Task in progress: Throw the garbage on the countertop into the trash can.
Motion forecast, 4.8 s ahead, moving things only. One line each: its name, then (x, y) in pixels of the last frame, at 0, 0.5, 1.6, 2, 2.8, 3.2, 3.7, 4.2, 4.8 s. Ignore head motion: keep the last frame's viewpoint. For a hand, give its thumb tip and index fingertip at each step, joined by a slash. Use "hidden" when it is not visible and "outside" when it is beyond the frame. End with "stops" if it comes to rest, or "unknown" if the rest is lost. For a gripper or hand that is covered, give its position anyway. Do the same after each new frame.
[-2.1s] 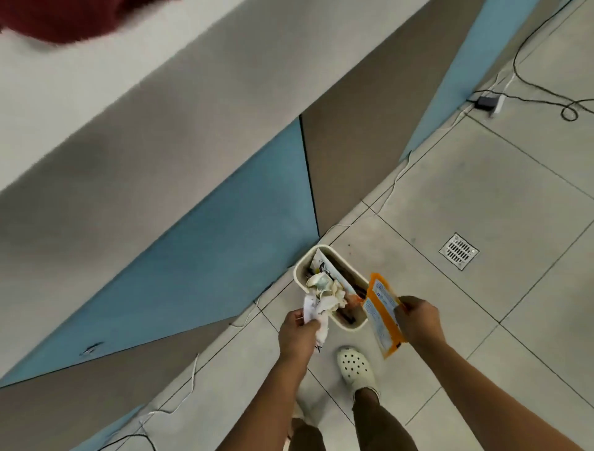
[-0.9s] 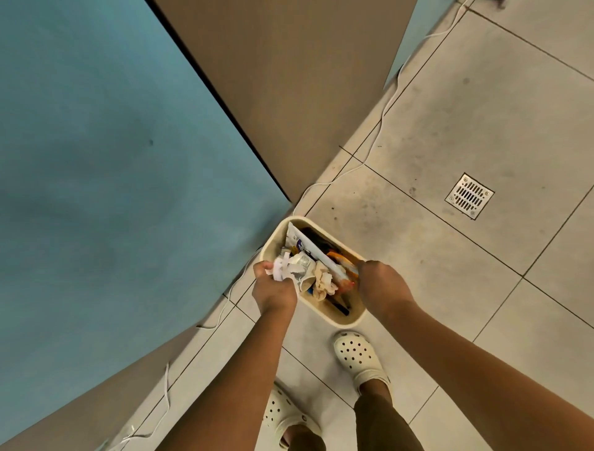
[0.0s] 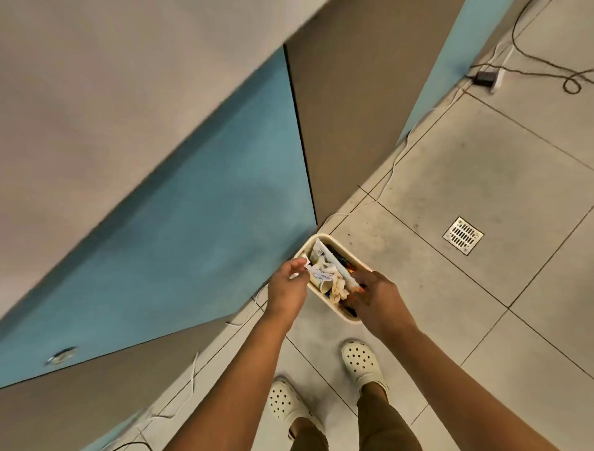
flattened yellow paper cup: hidden outside outside outside outside hidden hidden hidden (252, 390)
clear plastic film: hidden hidden outside outside outside hidden hidden hidden (356, 257)

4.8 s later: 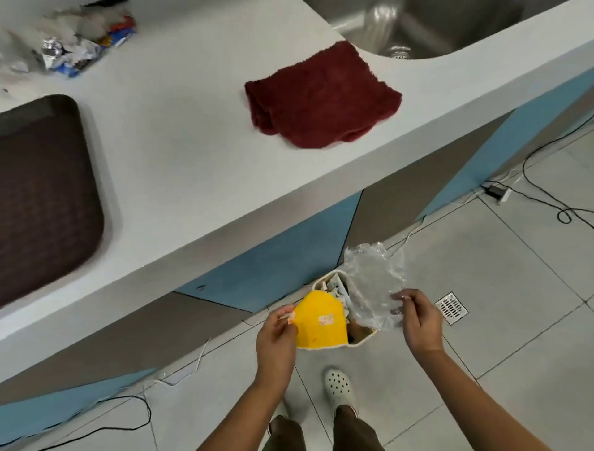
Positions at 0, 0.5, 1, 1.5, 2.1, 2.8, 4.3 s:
flattened yellow paper cup: (319, 321) (332, 314) (341, 321) stops
clear plastic film: (374, 284) (368, 291) (359, 303) (353, 306) hidden hidden hidden
small silver foil wrapper: (53, 52) (53, 52) (53, 52) (53, 52) (53, 52) (53, 52) (64, 61)
crumpled white tissue: (58, 30) (58, 30) (58, 30) (58, 30) (58, 30) (58, 30) (40, 35)
left hand: (291, 326)/(297, 308) (320, 318)/(326, 306) (338, 318)/(339, 312) (345, 322)/(344, 309) (345, 301)/(349, 295) (126, 155)/(135, 122) (50, 61)/(56, 67)
right hand: (408, 296)/(394, 294) (386, 309)/(380, 303) (362, 313)/(359, 313) (350, 323)/(353, 316) (365, 308)/(363, 297) (235, 136)/(218, 114) (41, 13)/(13, 4)

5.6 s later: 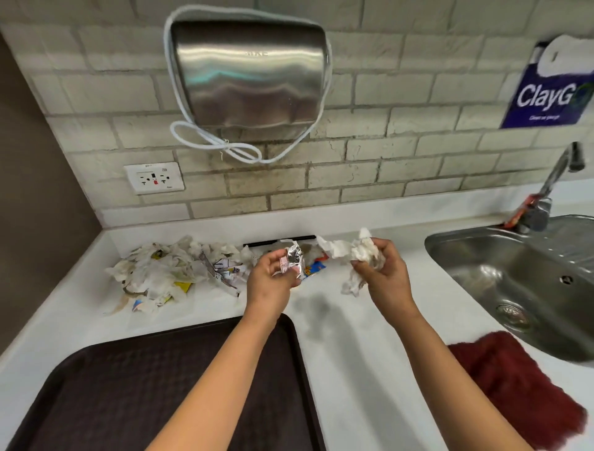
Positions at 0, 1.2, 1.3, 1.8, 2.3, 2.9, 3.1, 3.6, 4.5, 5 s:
small silver foil wrapper: (292, 259) outside outside outside outside hidden hidden hidden hidden hidden
crumpled white tissue: (357, 255) outside outside outside outside outside stops
left hand: (294, 269)/(288, 250) outside outside outside outside outside outside outside (268, 367)/(277, 350) (289, 281)/(296, 266)
right hand: (355, 262)/(362, 244) outside outside outside outside outside outside outside (360, 375)/(352, 359) (329, 274)/(324, 267)

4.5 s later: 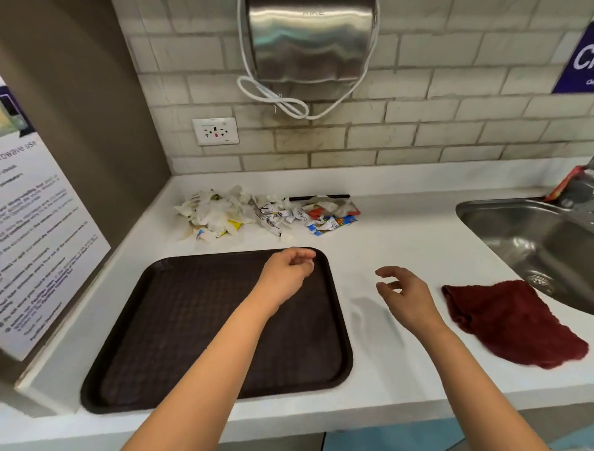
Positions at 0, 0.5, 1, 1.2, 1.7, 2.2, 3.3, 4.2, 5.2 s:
crumpled printed paper scrap: (328, 224) (328, 224) (325, 225) (323, 226) (319, 230) hidden (380, 341) outside outside
yellow snack wrapper: hidden hidden hidden hidden (336, 202) (323, 189) (436, 316) outside outside
left hand: (310, 262)/(317, 252) (324, 221)/(330, 211) (330, 222)/(336, 212) (324, 224)/(330, 215) (319, 222)/(326, 216) (316, 221)/(321, 218) (380, 353)/(383, 330) outside outside
right hand: (380, 281)/(375, 270) (359, 218)/(355, 213) (331, 207)/(328, 196) (334, 205)/(330, 197) (331, 200)/(330, 203) (337, 196)/(337, 202) (451, 330)/(438, 331) outside outside

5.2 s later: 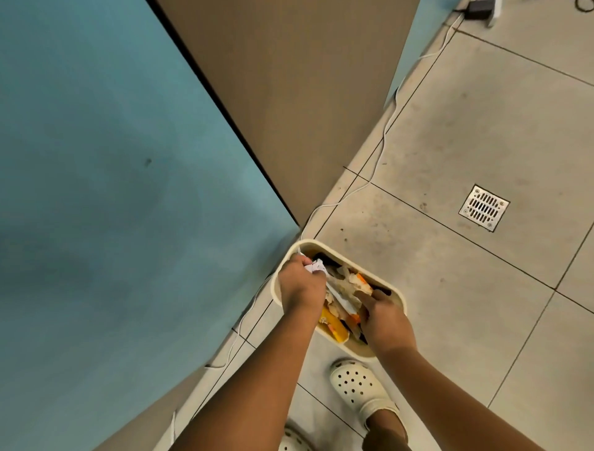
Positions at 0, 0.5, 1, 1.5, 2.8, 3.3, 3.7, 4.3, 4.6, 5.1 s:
crumpled printed paper scrap: (316, 267) (298, 274) stops
yellow snack wrapper: (357, 290) (347, 280) hidden hidden hidden hidden hidden hidden hidden hidden
left hand: (319, 264)/(310, 258) (321, 293)/(317, 274) unknown
right hand: (359, 308)/(354, 292) (371, 322)/(361, 307) unknown

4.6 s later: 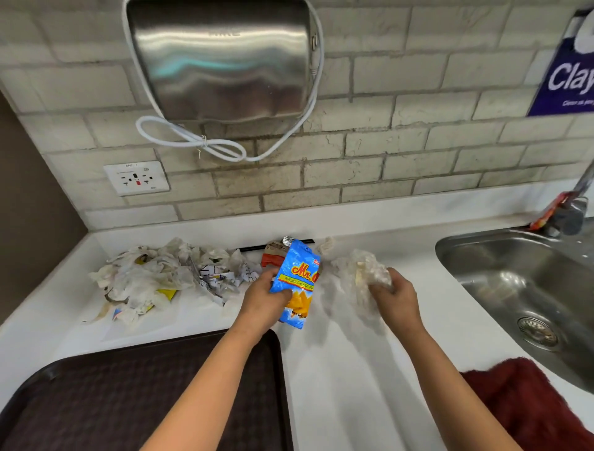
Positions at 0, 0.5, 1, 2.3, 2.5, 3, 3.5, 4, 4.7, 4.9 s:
blue chip packet: (297, 283) outside outside outside outside outside outside outside outside hidden
crumpled translucent plastic bag: (360, 279) outside outside outside outside outside outside outside hidden hidden
left hand: (288, 296)/(292, 275) outside outside outside outside outside outside outside outside/(294, 428) (273, 387)/(280, 369)
right hand: (377, 289)/(370, 284) outside outside outside outside outside outside outside outside/(357, 450) (362, 394)/(355, 379)

